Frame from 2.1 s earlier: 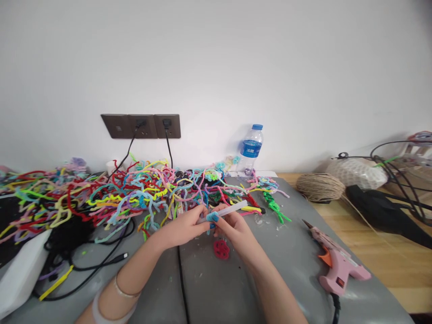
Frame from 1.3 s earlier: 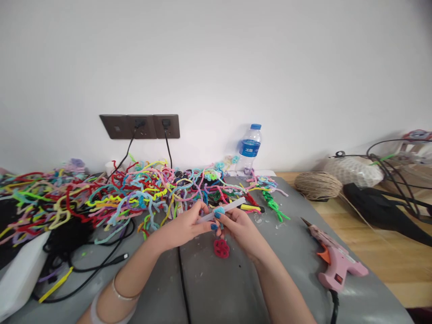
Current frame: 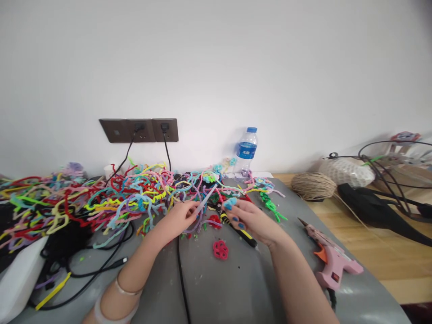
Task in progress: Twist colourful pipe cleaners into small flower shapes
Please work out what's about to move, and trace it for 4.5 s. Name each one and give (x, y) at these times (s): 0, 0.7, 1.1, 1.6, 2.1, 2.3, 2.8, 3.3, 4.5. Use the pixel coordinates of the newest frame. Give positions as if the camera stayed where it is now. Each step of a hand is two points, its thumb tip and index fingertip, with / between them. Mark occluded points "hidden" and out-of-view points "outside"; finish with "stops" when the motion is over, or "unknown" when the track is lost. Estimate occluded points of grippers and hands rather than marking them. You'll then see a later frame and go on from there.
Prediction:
light blue coiled pipe cleaner: (229, 204) (218, 230) (219, 236) (214, 227) (199, 198) (198, 200) (201, 195) stops
translucent hot glue stick: (205, 200) (198, 222) stops
left hand: (200, 213)/(204, 209) (215, 244)/(222, 227) (217, 243)/(218, 235) (211, 225)/(211, 227) (201, 199)/(199, 193) (200, 198)/(199, 197) (196, 197)/(197, 193) (198, 201)/(201, 196) (195, 197)/(197, 194)
right hand: (227, 205)/(230, 214) (216, 233)/(229, 247) (219, 236)/(222, 242) (214, 225)/(219, 243) (198, 197)/(209, 209) (196, 201)/(204, 214) (206, 193)/(207, 194) (207, 196)/(207, 194) (207, 190)/(208, 196)

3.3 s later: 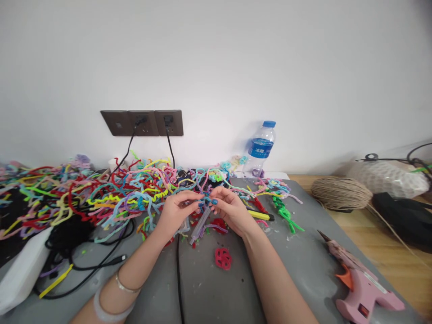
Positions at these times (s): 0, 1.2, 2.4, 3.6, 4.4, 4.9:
left hand: (201, 204)/(204, 198) (198, 199)/(199, 195) (198, 209)/(206, 206) (200, 204)/(203, 196) (200, 200)/(196, 188) (200, 201)/(191, 196)
right hand: (210, 199)/(211, 197) (211, 193)/(212, 198) (205, 206)/(208, 206) (208, 198)/(209, 200) (207, 198)/(211, 202) (203, 200)/(206, 204)

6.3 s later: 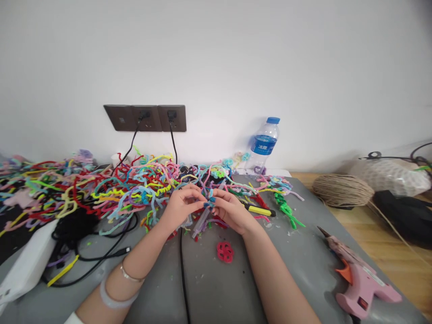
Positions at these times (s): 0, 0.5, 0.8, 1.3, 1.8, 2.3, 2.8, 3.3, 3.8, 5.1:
left hand: (205, 203)/(205, 204) (205, 200)/(203, 201) (203, 203)/(202, 206) (206, 201)/(204, 195) (202, 195)/(201, 196) (201, 197)/(201, 198) (198, 196)/(202, 198) (197, 196)/(205, 199) (197, 197)/(201, 202) (202, 197)/(202, 198)
right hand: (209, 199)/(210, 198) (213, 197)/(214, 197) (215, 195)/(217, 192) (211, 196)/(211, 196) (209, 198)/(206, 195) (207, 196)/(206, 192) (208, 197)/(205, 196) (207, 195)/(205, 192) (203, 200)/(205, 196) (211, 193)/(209, 193)

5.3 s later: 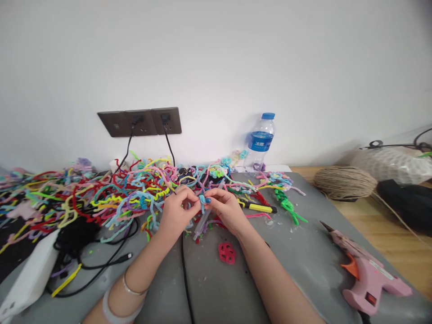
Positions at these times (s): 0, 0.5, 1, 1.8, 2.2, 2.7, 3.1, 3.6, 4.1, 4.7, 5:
left hand: (197, 201)/(195, 207) (200, 200)/(202, 202) (200, 201)/(201, 202) (195, 201)/(197, 209) (196, 201)/(198, 208) (199, 200)/(201, 200) (201, 203)/(198, 205) (204, 198)/(198, 200) (202, 201)/(197, 196) (203, 203)/(200, 197) (202, 198)/(196, 194)
right hand: (205, 199)/(205, 196) (207, 198)/(207, 199) (210, 195)/(210, 199) (205, 197)/(204, 198) (206, 197)/(203, 199) (208, 192)/(208, 199) (207, 195)/(207, 199) (206, 198)/(206, 202) (212, 194)/(210, 197) stops

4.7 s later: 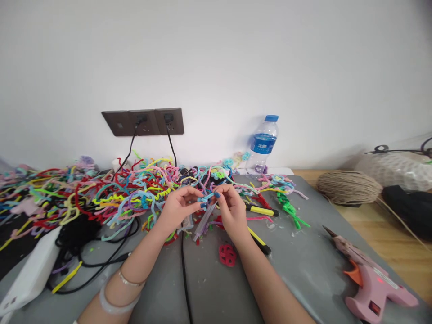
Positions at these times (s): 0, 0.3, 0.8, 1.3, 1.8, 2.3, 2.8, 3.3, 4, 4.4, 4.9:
left hand: (205, 204)/(201, 198) (204, 199)/(198, 194) (198, 192)/(193, 189) (201, 201)/(201, 197) (202, 204)/(206, 203) (202, 204)/(205, 199) (202, 201)/(202, 195) (202, 201)/(203, 200) (201, 197)/(201, 193) (200, 194)/(202, 195) (200, 197)/(205, 196)
right hand: (217, 192)/(215, 196) (214, 193)/(213, 197) (208, 197)/(208, 202) (209, 199)/(206, 202) (208, 204)/(209, 202) (205, 200)/(207, 203) (208, 196)/(208, 198) (204, 197)/(206, 199) (207, 194)/(208, 196) stops

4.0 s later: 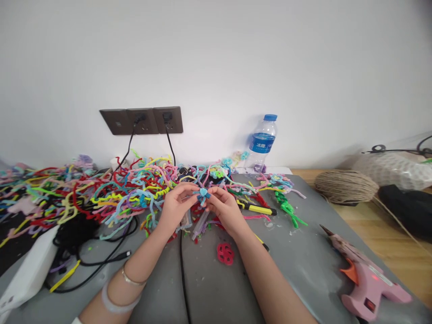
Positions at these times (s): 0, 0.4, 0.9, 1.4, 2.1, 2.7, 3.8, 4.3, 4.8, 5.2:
left hand: (200, 196)/(199, 192) (198, 193)/(200, 194) (198, 196)/(203, 195) (200, 199)/(203, 198) (201, 197)/(204, 200) (199, 194)/(201, 198) (201, 201)/(202, 202) (205, 202)/(204, 200) (204, 198)/(204, 196) (205, 202)/(202, 197)

